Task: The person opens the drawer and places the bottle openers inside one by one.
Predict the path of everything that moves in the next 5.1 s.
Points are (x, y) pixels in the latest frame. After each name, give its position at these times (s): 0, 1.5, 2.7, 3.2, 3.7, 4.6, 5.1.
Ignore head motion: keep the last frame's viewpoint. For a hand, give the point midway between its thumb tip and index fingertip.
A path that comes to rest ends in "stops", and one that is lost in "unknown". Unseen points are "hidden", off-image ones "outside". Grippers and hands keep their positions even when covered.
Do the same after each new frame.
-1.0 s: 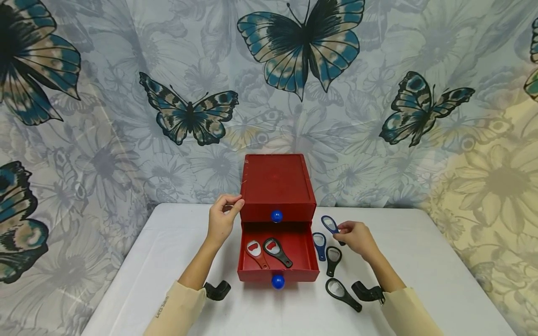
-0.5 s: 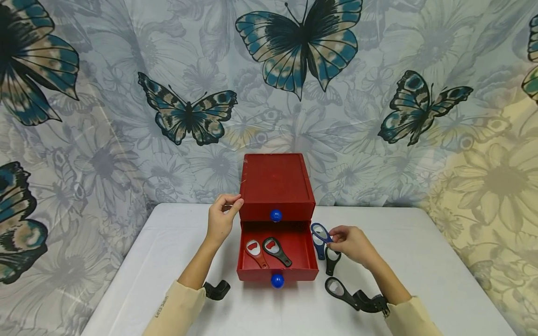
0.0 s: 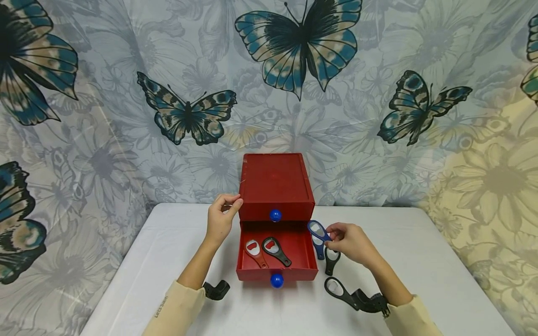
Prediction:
blue bottle opener: (320, 232) (285, 238) (288, 240) stops
right hand: (333, 241) (301, 244) (294, 242) (296, 248) (294, 285) (282, 291) (281, 284)

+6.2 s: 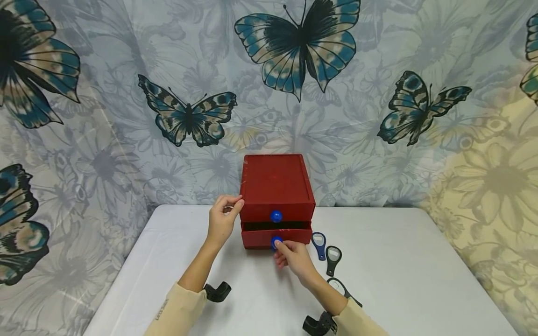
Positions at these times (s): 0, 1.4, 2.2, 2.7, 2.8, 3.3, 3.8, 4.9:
red bottom drawer with blue knob: hidden (275, 243) (275, 243) (274, 246) (274, 247) (275, 256) (276, 267) (277, 270)
right hand: (281, 249) (284, 251) (280, 253) (280, 258) (280, 259) (280, 274) (281, 294) (281, 299)

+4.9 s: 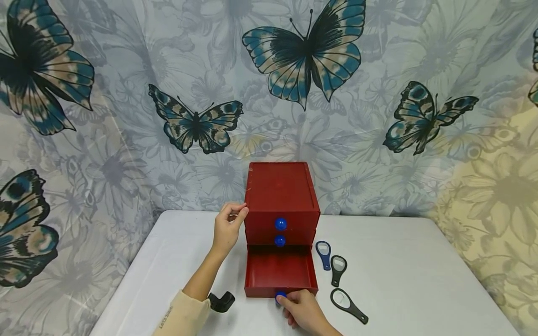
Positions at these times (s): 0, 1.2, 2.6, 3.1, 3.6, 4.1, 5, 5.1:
black bottle opener: (347, 304) (347, 304) (346, 303) (344, 302) (340, 285) (323, 269) (285, 264) (282, 264)
right hand: (285, 308) (342, 296) (357, 313) (357, 311) (353, 294) (336, 278) (297, 272) (293, 272)

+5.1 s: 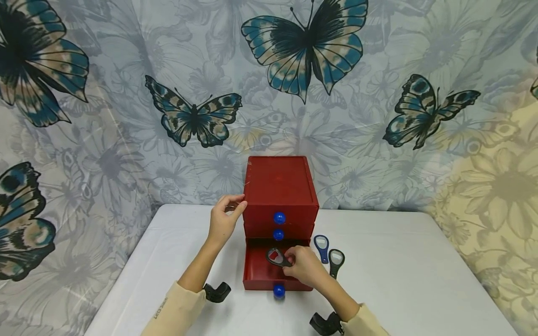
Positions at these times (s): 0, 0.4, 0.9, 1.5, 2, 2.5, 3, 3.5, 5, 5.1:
black bottle opener: (281, 259) (269, 260) (261, 260) (260, 264) stops
right hand: (292, 267) (280, 267) (270, 267) (275, 260) (303, 256) (335, 254) (344, 261) (353, 267) (357, 272) (357, 271)

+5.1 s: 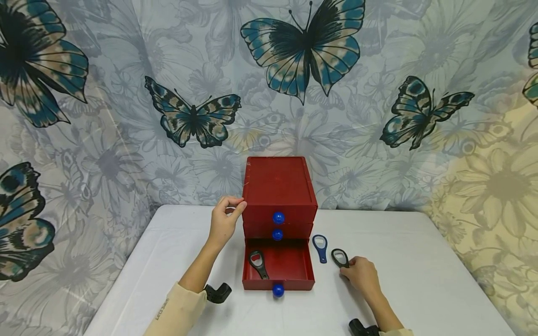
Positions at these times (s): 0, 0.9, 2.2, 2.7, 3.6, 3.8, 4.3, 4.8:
black bottle opener: (342, 260) (344, 255) (289, 256) (280, 258) (277, 264) stops
right hand: (355, 271) (356, 264) (301, 266) (290, 266) (287, 261) (294, 260) (323, 250) (334, 250)

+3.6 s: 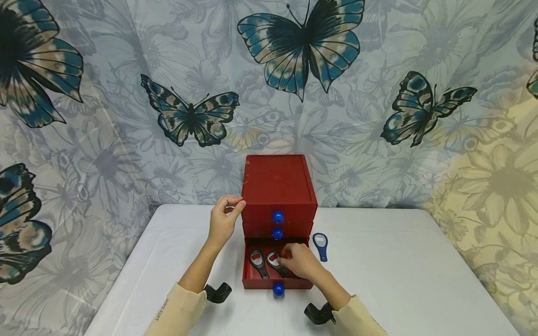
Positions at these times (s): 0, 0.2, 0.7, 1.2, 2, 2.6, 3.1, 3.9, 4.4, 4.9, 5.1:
right hand: (287, 261) (294, 259) (323, 249) (334, 249) (334, 256) (335, 253) (333, 256) (333, 258) (335, 260) (338, 264) (334, 265)

